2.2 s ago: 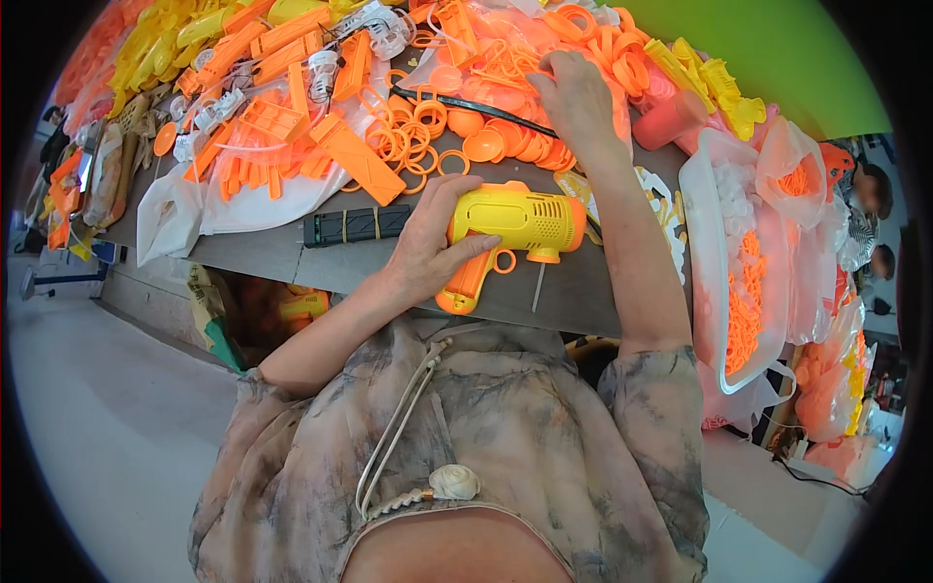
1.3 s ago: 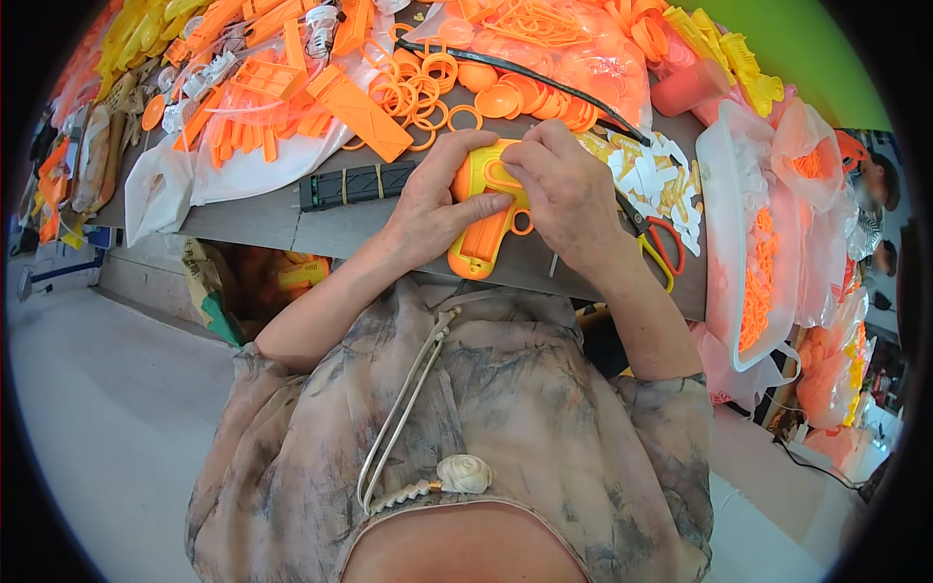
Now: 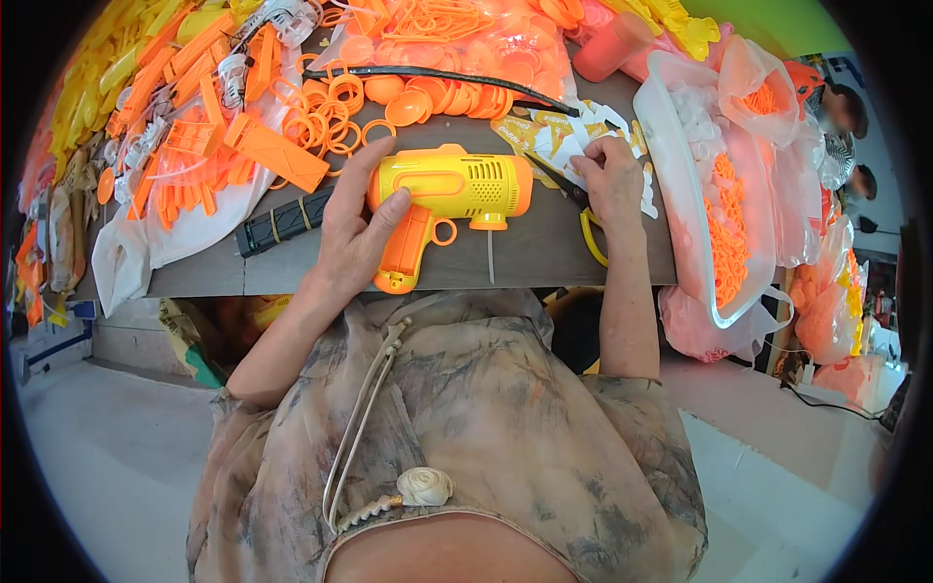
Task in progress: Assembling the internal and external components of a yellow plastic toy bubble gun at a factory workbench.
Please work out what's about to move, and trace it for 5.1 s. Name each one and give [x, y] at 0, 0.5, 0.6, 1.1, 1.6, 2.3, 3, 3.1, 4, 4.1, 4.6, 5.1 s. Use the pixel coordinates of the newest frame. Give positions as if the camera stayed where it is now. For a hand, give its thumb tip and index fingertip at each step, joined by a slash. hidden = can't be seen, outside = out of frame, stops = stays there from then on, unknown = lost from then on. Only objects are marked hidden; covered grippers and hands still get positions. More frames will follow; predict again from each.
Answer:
yellow and orange toy bubble gun: [445, 189] [446, 170] [446, 170] [446, 170] [433, 195] [425, 195] [432, 190] [430, 191] [458, 191] [470, 189] [461, 186] [456, 193]
yellow BUBBLE sticker: hidden [497, 211] [489, 210] [454, 256] [483, 180] [439, 181] [435, 181] [429, 181] hidden hidden hidden hidden
left hand: [403, 195]/[389, 145] [444, 180]/[469, 211] [453, 193]/[472, 216] [430, 261]/[424, 259] [392, 221]/[406, 192] [390, 221]/[414, 186] [392, 224]/[412, 183] [396, 210]/[399, 157] [427, 221]/[427, 159] [438, 227]/[452, 173] [433, 216]/[442, 158] [429, 219]/[433, 167]
right hand: [578, 161]/[592, 158] [519, 216]/[515, 226] [508, 215]/[505, 228] [474, 265]/[473, 255] [488, 191]/[479, 141] [445, 199]/[446, 143] [461, 225]/[459, 171] [471, 221]/[473, 165] [465, 11]/[466, 0] outside [502, 10]/[510, 6] [497, 198]/[482, 169]

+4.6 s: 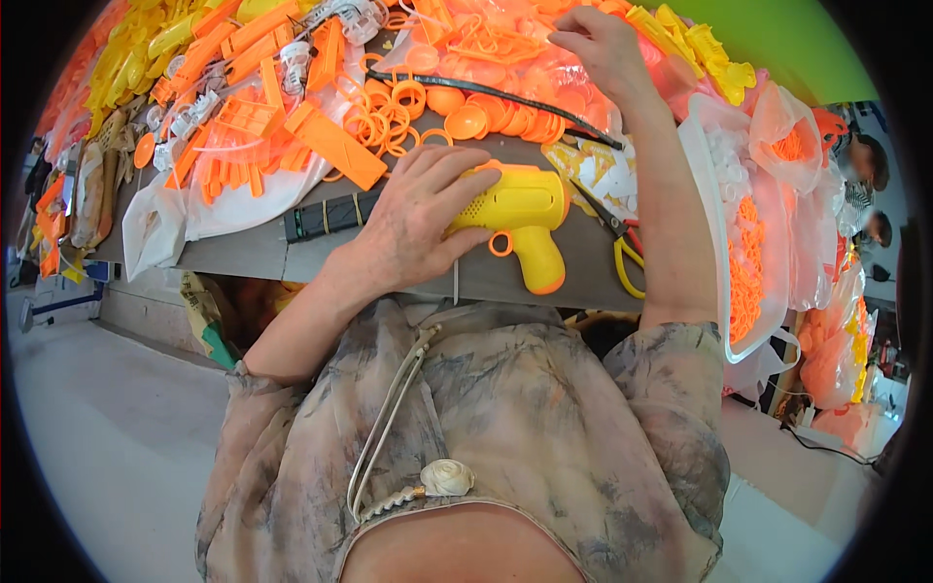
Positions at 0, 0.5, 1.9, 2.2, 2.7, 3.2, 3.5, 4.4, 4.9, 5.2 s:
yellow BUBBLE sticker: hidden hidden hidden hidden hidden [577, 177] [538, 196] [584, 168] [526, 198] [515, 200]
left hand: [479, 229]/[495, 176] [474, 231]/[485, 182] [464, 231]/[492, 184] [467, 228]/[484, 160] [462, 217]/[479, 161] [503, 187]/[512, 152] [514, 171]/[527, 199] [486, 208]/[500, 179] [457, 230]/[496, 200] [457, 231]/[500, 198]
right hand: [555, 39]/[563, 35] [540, 219]/[530, 190] [621, 186]/[629, 177] [626, 183]/[635, 177] [626, 176]/[631, 164] [607, 179]/[608, 171] [563, 201]/[568, 199] [592, 192]/[610, 161] [548, 210]/[559, 165] [530, 210]/[549, 161]

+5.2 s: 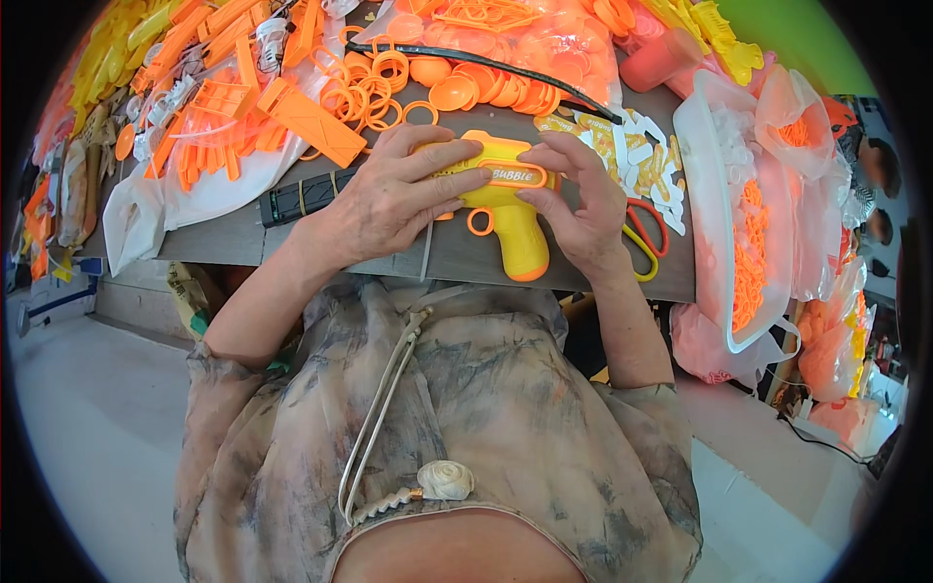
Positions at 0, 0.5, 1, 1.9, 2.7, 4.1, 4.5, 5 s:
yellow and orange toy bubble gun: [499, 187] [499, 186] [491, 186] [271, 331] hidden hidden hidden hidden
orange oval trim ring: [512, 175] [512, 175] [503, 177] [252, 329] hidden hidden hidden hidden
yellow BUBBLE sticker: [510, 175] [511, 176] [504, 178] [258, 324] hidden hidden hidden hidden
yellow gun shell half: hidden hidden hidden hidden hidden [461, 187] [468, 167] [479, 143]
left hand: [446, 208]/[493, 173] [442, 205]/[495, 177] [450, 212]/[482, 145] [266, 348]/[275, 287] [170, 76]/[163, 54] [460, 145]/[484, 123] [479, 140]/[506, 108] [426, 172]/[430, 132]
right hand: [526, 187]/[548, 134] [537, 175]/[535, 147] [530, 180]/[533, 147] [341, 317]/[302, 254] [462, 238]/[450, 206] [539, 178]/[561, 122] [500, 180]/[504, 128] outside

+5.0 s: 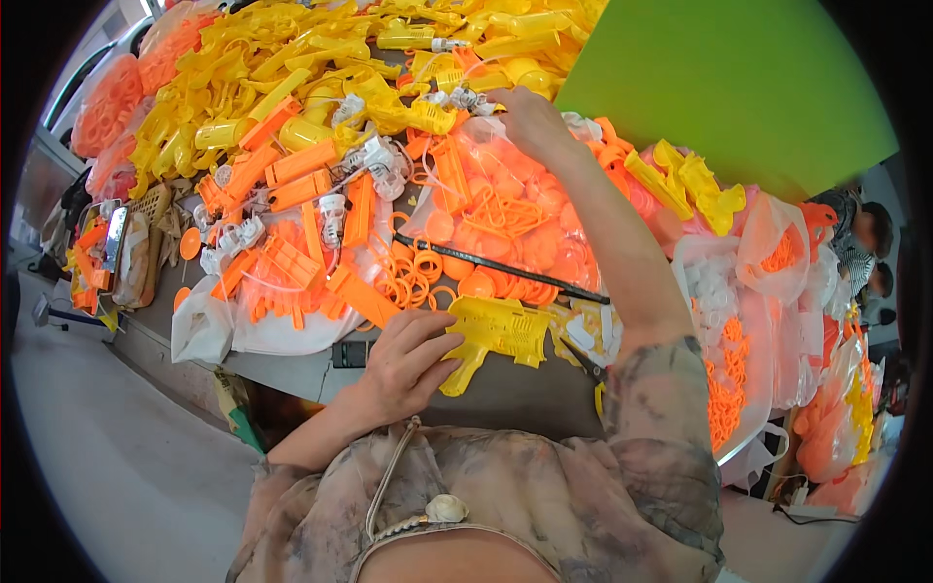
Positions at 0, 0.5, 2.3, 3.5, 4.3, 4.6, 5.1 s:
yellow gun shell half: [493, 332] [486, 333] [486, 333] [486, 333] [486, 333] [486, 333] [494, 358]
white motor unit with tube and wires: [469, 101] [499, 78] [518, 127] hidden [532, 276] [511, 297] [513, 316]
orange battery holder: hidden [468, 93] [505, 301] [520, 186] [531, 278] stops
yellow gun shell half: [415, 114] [415, 114] [470, 211] [473, 192] [466, 200] stops
left hand: [453, 363]/[457, 338] [409, 303]/[408, 280] [503, 156]/[527, 128] [504, 42]/[512, 47] [531, 301]/[536, 286] [510, 329]/[508, 302] [519, 337]/[516, 325]
right hand: [497, 117]/[494, 105] [490, 44]/[490, 49] [537, 219]/[516, 212] [552, 32]/[543, 29] [532, 332]/[522, 326] [514, 341]/[517, 339] [526, 337]/[530, 342]

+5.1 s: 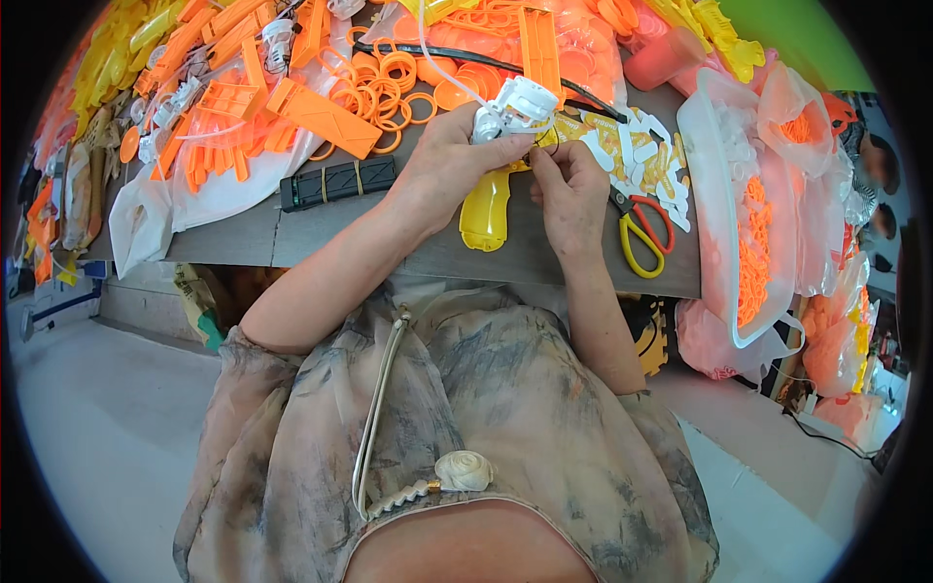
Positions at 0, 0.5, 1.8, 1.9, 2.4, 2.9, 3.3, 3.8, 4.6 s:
yellow gun shell half: [493, 182] [494, 182] [486, 193] [485, 191] [494, 140] stops
white motor unit with tube and wires: [516, 111] [508, 105] [531, 107] [531, 108] [550, 112] [562, 120] [565, 125] [560, 119] [548, 132]
orange battery holder: [539, 47] [539, 47] [539, 47] [539, 47] [539, 47] [539, 47] [554, 95] [438, 105] [451, 138]
left hand: [527, 136]/[520, 130] [523, 129]/[519, 118] [542, 140]/[511, 124] [542, 141]/[515, 120] [536, 95]/[530, 69] [483, 239]/[523, 228] [538, 66]/[578, 64] [412, 121]/[447, 84] [452, 157]/[464, 120]
right hand: [532, 152]/[537, 161] [527, 148]/[541, 162] [529, 189]/[526, 155] [532, 186]/[532, 153] [538, 119]/[546, 79] [583, 117]/[580, 93] [594, 125]/[585, 94] [588, 124]/[579, 103] [562, 136]/[568, 125]

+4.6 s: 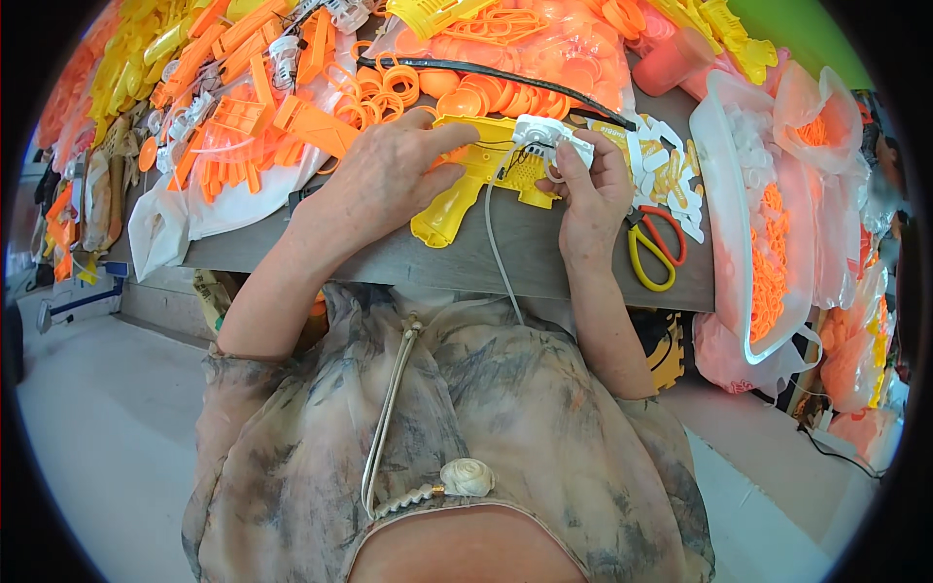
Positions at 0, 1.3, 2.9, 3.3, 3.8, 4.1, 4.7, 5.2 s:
yellow gun shell half: [481, 160] [481, 160] [481, 160] [481, 160] [481, 160] [481, 160] [500, 210] [482, 144]
white motor unit with tube and wires: [551, 143] [537, 149] [507, 144] [500, 135] [505, 137] [522, 147] [508, 180] [461, 100]
orange battery holder: [445, 154] [435, 177] [427, 210] [421, 222] [415, 237] [407, 243] [402, 243] [421, 196]
left hand: [453, 171]/[464, 134] [479, 150]/[469, 123] [473, 165]/[461, 147] [478, 172]/[473, 165] [470, 168]/[479, 150] [482, 161]/[511, 132] [470, 165]/[504, 130] [446, 140]/[457, 95]
right hand: [564, 146]/[572, 134] [548, 154]/[560, 139] [503, 148]/[506, 124] [500, 134]/[514, 109] [501, 139]/[516, 106] [492, 144]/[510, 104] [512, 222]/[525, 138] [493, 162]/[511, 59]

